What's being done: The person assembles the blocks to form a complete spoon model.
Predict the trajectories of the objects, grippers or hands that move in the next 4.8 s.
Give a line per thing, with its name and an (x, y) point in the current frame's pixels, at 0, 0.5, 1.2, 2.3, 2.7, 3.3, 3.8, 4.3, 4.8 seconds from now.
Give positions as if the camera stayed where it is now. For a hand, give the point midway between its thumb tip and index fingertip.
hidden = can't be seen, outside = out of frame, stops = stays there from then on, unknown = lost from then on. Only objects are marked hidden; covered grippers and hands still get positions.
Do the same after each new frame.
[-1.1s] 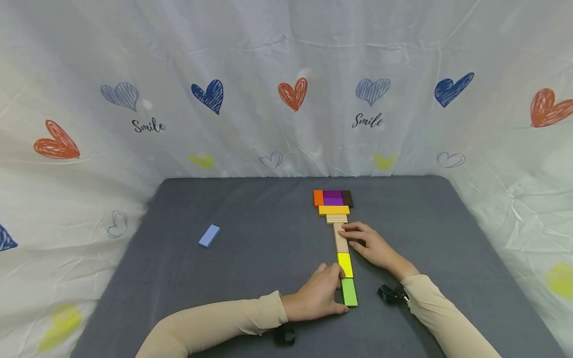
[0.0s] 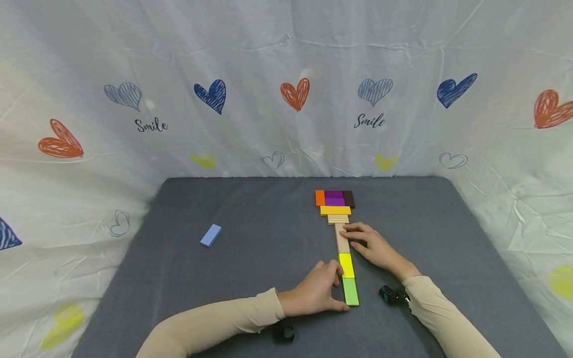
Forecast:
light blue block: (211, 235) (211, 235) (211, 235) (211, 235) (211, 235) (214, 233) (235, 221) (276, 209) (311, 189)
left hand: (343, 292) (271, 239) (204, 236) (202, 244) (201, 243) (202, 238) (225, 226) (264, 210) (300, 190)

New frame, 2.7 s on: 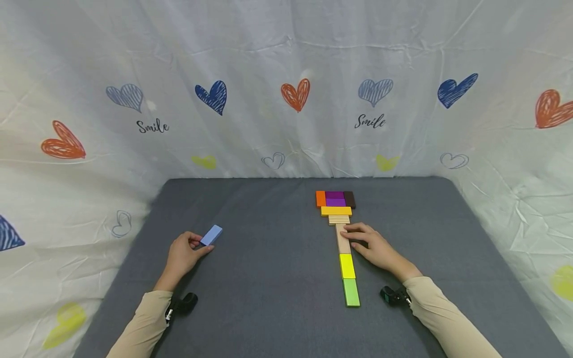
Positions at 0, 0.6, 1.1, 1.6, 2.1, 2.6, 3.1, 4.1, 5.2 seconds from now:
light blue block: (211, 236) (214, 233) (236, 220) (275, 209) (310, 189) (329, 186) (334, 185) stops
left hand: (202, 244) (203, 239) (226, 226) (265, 211) (301, 191) (320, 185) (324, 184) stops

